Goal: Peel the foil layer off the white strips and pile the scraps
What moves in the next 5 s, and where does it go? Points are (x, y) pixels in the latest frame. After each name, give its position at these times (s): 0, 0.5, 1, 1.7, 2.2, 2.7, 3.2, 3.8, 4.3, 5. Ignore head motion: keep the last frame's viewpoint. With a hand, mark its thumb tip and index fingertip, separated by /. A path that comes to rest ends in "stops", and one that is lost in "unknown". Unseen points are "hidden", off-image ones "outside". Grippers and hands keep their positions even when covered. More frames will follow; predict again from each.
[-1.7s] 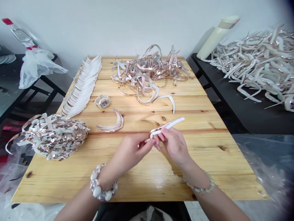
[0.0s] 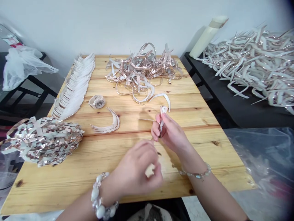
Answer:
curved white strip with foil: (162, 118) (165, 121) (168, 124) (163, 116) (156, 117) (160, 122) (160, 122) (161, 119) (148, 126) (153, 128)
right hand: (162, 112)/(160, 123) (165, 115)/(163, 127) (171, 120)/(164, 132) (150, 126)/(152, 132) (149, 124)/(149, 131) (153, 124)/(151, 132) (152, 126)/(150, 135) (152, 124)/(150, 132) (147, 139)/(150, 153) (150, 136)/(153, 150)

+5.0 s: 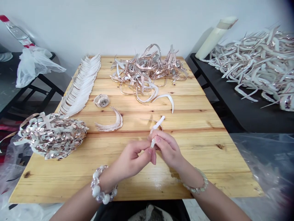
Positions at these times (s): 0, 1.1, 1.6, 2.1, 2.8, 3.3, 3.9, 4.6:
curved white strip with foil: (155, 128) (159, 130) (162, 138) (161, 140) (165, 132) (156, 131) (154, 123) (155, 124)
right hand: (153, 136)/(155, 149) (159, 121)/(166, 129) (164, 121)/(172, 130) (162, 122)/(170, 131) (167, 115)/(167, 118) (154, 124)/(153, 125) (144, 128)/(150, 143) (144, 129)/(143, 141)

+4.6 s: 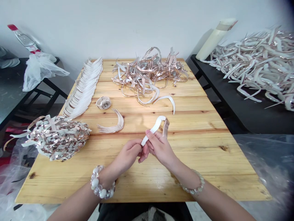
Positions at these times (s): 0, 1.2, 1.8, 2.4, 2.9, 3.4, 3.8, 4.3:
curved white strip with foil: (157, 125) (161, 123) (152, 126) (148, 127) (155, 126) (148, 131) (149, 136) (148, 134)
left hand: (143, 149)/(145, 155) (145, 145)/(152, 151) (144, 137)/(145, 148) (143, 142)/(146, 151) (146, 146)/(154, 156) (149, 152)/(156, 157) (149, 165)/(153, 173) (149, 161)/(152, 171)
right hand: (145, 130)/(145, 143) (149, 129)/(152, 145) (150, 130)/(149, 138) (145, 135)/(145, 144) (150, 141)/(143, 139) (146, 134)/(147, 140) (147, 128)/(149, 135) (147, 136)/(144, 143)

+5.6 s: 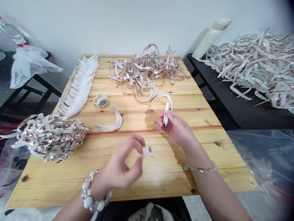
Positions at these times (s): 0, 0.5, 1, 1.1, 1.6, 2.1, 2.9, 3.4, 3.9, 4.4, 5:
curved white strip with foil: (165, 117) (165, 119) (163, 121) (162, 122) (158, 119) (158, 121) (156, 127) (162, 124) (158, 124) (161, 123) (158, 126)
right hand: (166, 110)/(162, 117) (165, 114)/(161, 122) (164, 115)/(159, 121) (164, 116)/(158, 122) (153, 124)/(151, 125) (149, 126)/(148, 133) (153, 132)/(147, 136) (153, 130)/(150, 136) (153, 130)/(149, 136) (153, 129)/(151, 135) (150, 130)/(146, 134)

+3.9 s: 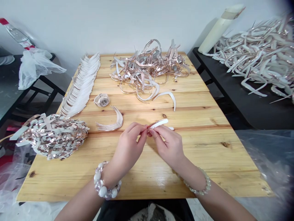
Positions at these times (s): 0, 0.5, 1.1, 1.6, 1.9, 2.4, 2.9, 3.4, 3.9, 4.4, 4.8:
curved white strip with foil: (158, 124) (161, 122) (158, 126) (162, 126) (159, 126) (157, 129) (160, 128) (159, 126) (159, 128) (161, 123) (165, 122)
left hand: (146, 130)/(150, 133) (147, 131)/(150, 129) (145, 131)/(147, 132) (144, 130)/(147, 131) (144, 130)/(148, 129) (143, 131)/(147, 132) (143, 131)/(146, 132) (145, 131)/(148, 129) (143, 131)/(147, 133) (142, 131)/(143, 133) (149, 131)/(148, 131)
right hand: (153, 130)/(148, 136) (153, 129)/(150, 135) (150, 130)/(145, 134) (152, 130)/(147, 132) (151, 130)/(146, 131) (150, 133)/(143, 132) (151, 133)/(146, 133) (151, 132)/(145, 131) (150, 133)/(144, 131) (157, 125)/(154, 129) (161, 125)/(157, 128)

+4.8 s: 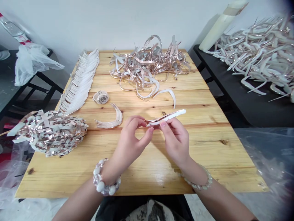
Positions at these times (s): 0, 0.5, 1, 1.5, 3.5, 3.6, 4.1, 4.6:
curved white strip with foil: (165, 118) (162, 117) (162, 116) (163, 116) (160, 120) (160, 119) (154, 120) (153, 122)
left hand: (149, 128)/(147, 128) (148, 127)/(148, 130) (147, 129)/(148, 134) (150, 132)/(149, 137) (124, 127)/(129, 122) (139, 129)/(142, 123) (145, 130)/(149, 126) (139, 129)/(140, 131)
right hand: (161, 122)/(157, 125) (165, 114)/(163, 119) (169, 111)/(168, 116) (173, 109)/(173, 111) (163, 119)/(160, 124) (162, 119)/(159, 125) (156, 118)/(154, 124) (150, 122)/(147, 126)

